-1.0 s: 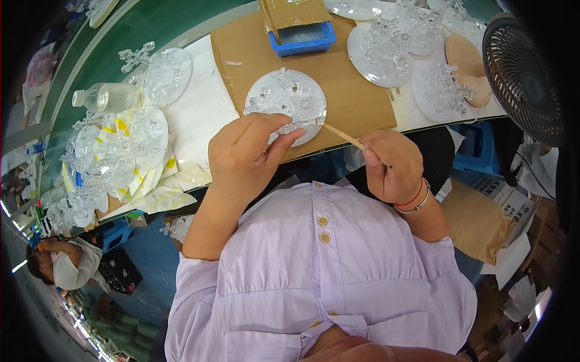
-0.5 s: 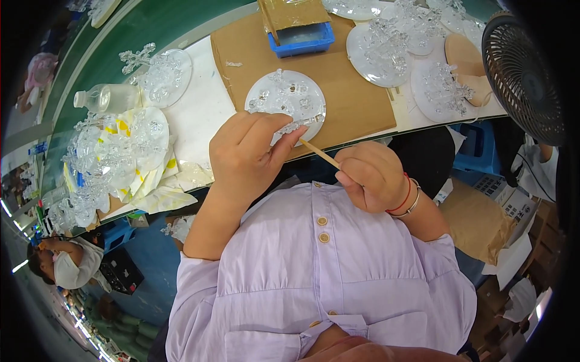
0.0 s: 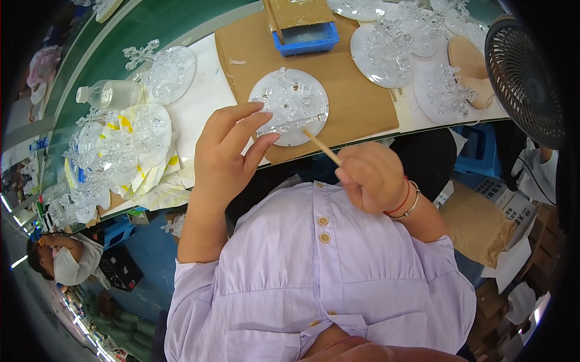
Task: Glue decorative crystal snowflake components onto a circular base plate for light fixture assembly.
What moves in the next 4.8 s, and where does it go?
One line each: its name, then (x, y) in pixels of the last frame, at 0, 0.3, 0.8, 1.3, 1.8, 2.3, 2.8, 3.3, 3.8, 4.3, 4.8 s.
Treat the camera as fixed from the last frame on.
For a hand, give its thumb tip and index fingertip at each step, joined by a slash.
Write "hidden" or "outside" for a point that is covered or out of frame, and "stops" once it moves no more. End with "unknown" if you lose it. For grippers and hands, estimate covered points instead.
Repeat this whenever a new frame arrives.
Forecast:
white round base plate with crystal snowflakes: (288, 107) (288, 107) (276, 103) (276, 96) (274, 103) (275, 103) (275, 105) (278, 106) (279, 105) (285, 108) (289, 110)
wooden glue stick: (333, 157) (315, 164) (383, 68) (346, 24) (389, 110) (340, 118) (339, 103) (343, 104) (349, 112) (354, 120) (349, 127)
left hand: (276, 139)/(269, 117) (279, 135)/(272, 125) (286, 128)/(279, 125) (281, 138)/(275, 101) (286, 136)/(277, 106) (271, 134)/(265, 108) (263, 127)/(264, 111) (269, 127)/(268, 116) (271, 129)/(270, 118) (289, 128)/(285, 122) (295, 133)/(293, 126)
right hand: (339, 167)/(344, 164) (320, 180)/(326, 174) (415, 81)/(413, 72) (347, 16)/(353, 14) (428, 118)/(423, 111) (349, 124)/(352, 120) (350, 104)/(352, 99) (352, 106)/(356, 102) (360, 114)/(363, 110) (364, 124)/(367, 120) (358, 129)/(361, 126)

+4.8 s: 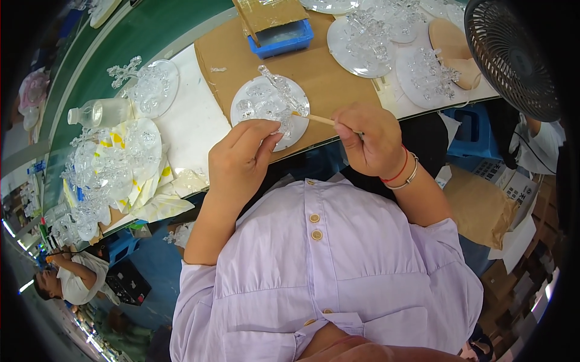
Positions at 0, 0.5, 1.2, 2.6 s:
wooden glue stick: (330, 122) (345, 122) (344, 126) (410, 91)
left hand: (278, 133)/(275, 127) (280, 133)/(278, 127) (288, 134)/(285, 127) (234, 113)/(237, 100)
right hand: (339, 123)/(342, 120) (355, 123)/(359, 120) (355, 129)/(357, 127) (446, 158)/(448, 124)

